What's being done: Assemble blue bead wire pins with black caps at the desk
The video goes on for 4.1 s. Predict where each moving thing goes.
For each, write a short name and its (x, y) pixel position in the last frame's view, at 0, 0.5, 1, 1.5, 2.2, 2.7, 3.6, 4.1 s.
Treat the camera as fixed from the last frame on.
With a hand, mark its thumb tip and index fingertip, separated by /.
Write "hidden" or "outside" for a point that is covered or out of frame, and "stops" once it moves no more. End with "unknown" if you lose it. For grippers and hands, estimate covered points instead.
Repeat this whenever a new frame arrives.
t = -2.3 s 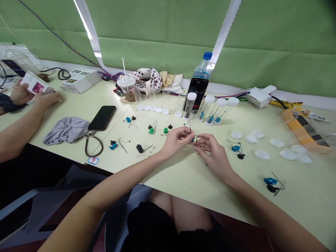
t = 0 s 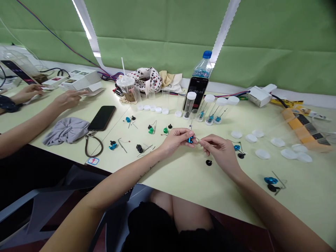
blue bead wire pin: (190, 139) (194, 134) (193, 136) (199, 142) (197, 137) (196, 135) (197, 137) (198, 141)
small metal hex key: (198, 141) (201, 138) (203, 139) (208, 137) (202, 139) (201, 137) (201, 138) hidden
left hand: (195, 132)/(196, 138) (198, 139)/(200, 132) (198, 141)/(200, 134) (201, 149)/(204, 141) (200, 142)/(198, 136) (200, 140)/(196, 136) (201, 143)/(198, 138) (199, 145)/(199, 143)
right hand: (202, 142)/(201, 145) (202, 142)/(201, 136) (208, 141)/(203, 142) (211, 137)/(208, 131) (207, 137)/(203, 143) (202, 142)/(201, 151) (204, 142)/(203, 142) (204, 144)/(202, 147)

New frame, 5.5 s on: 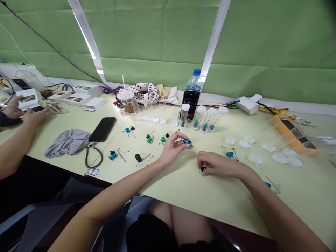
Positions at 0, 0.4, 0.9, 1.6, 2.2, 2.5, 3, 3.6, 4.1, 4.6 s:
black cap: (203, 168) (201, 159) (199, 148) (199, 147) (197, 149) stops
right hand: (206, 173)/(202, 170) (191, 168)/(195, 169) (199, 149)/(194, 149) (200, 151)/(199, 146) (200, 153)/(196, 151) (201, 155)/(195, 152) (202, 158)/(195, 154) (202, 157)/(195, 154) (201, 155)/(196, 153) (199, 153)/(198, 151)

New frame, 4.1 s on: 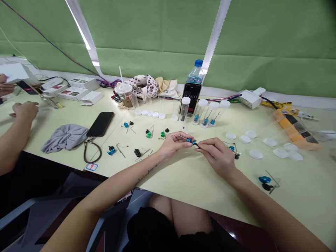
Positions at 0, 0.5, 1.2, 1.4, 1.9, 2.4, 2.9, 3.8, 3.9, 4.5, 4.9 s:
right hand: (201, 149)/(197, 148) (200, 147)/(198, 145) (199, 147)/(199, 144) (200, 147)/(200, 144) (201, 146)/(202, 142) (202, 144)/(203, 140) (202, 142)/(202, 137) (199, 145)/(200, 137) (200, 145)/(199, 138) (201, 145)/(198, 141) (200, 145)/(198, 141)

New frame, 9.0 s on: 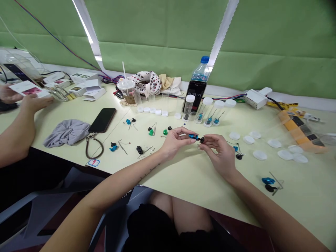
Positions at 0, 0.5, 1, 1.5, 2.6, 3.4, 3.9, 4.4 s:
right hand: (202, 146)/(204, 137) (204, 145)/(202, 141) (205, 144)/(200, 142) (203, 145)/(204, 137) (203, 145)/(203, 137) (204, 144)/(200, 140) stops

